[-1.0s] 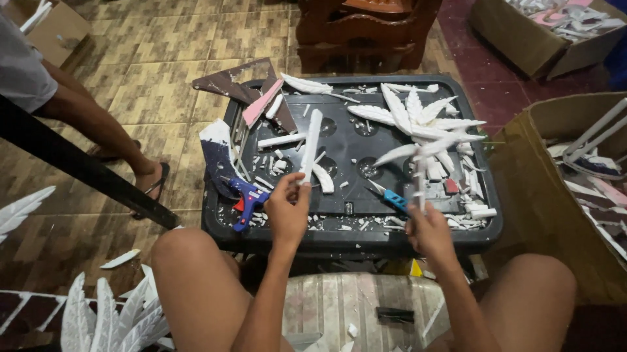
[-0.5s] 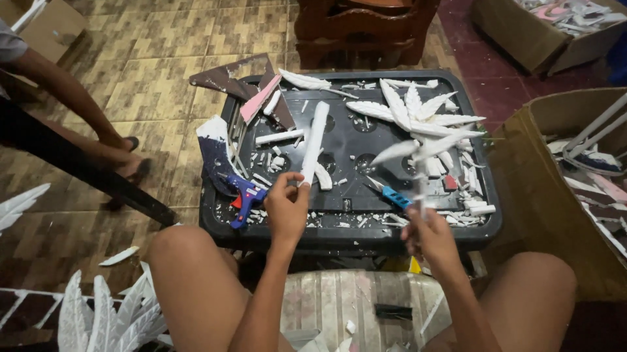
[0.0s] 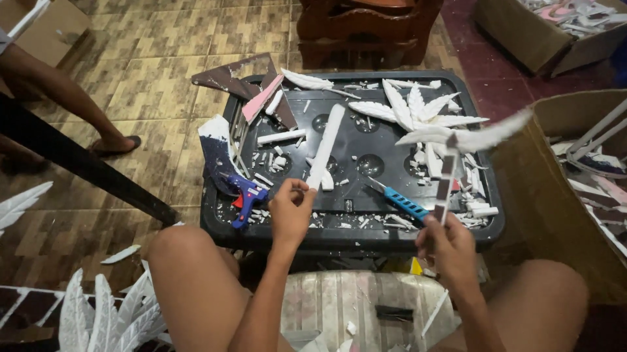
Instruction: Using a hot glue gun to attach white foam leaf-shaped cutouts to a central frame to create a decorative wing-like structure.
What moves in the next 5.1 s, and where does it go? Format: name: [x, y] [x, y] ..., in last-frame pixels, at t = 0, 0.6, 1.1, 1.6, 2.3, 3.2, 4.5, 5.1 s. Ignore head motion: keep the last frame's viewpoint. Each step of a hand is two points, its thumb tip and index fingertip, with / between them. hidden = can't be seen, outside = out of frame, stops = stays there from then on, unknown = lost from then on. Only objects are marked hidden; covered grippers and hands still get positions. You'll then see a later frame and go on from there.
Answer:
long white foam strip: [326, 147] [362, 179] [378, 183] [386, 191] [388, 191] [311, 205] [139, 323] hidden
brown-and-white frame with attached foam leaves: [450, 154] [398, 165] [407, 160] [398, 168] [375, 180] [450, 139] [430, 142] [443, 132]
left hand: [312, 194]/[307, 193] [327, 200]/[328, 191] [332, 198]/[336, 188] [336, 201]/[342, 195] [341, 204]/[346, 201] [266, 210]/[262, 199] [243, 304]/[237, 291] [252, 318]/[236, 313]
right hand: [429, 220]/[425, 225] [389, 230]/[389, 242] [393, 222]/[398, 235] [383, 230]/[388, 234] [367, 244]/[378, 249] [453, 199]/[467, 196] [439, 202]/[443, 207] [448, 196]/[459, 210]

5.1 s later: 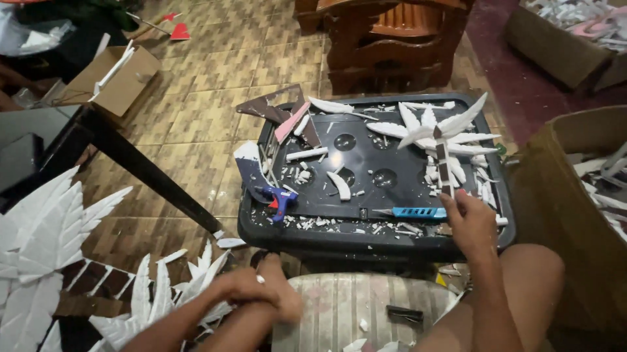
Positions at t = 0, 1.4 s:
left hand: [270, 299]/[258, 297] [261, 233]/[241, 242]
right hand: [445, 200]/[457, 214] [444, 184]/[454, 178]

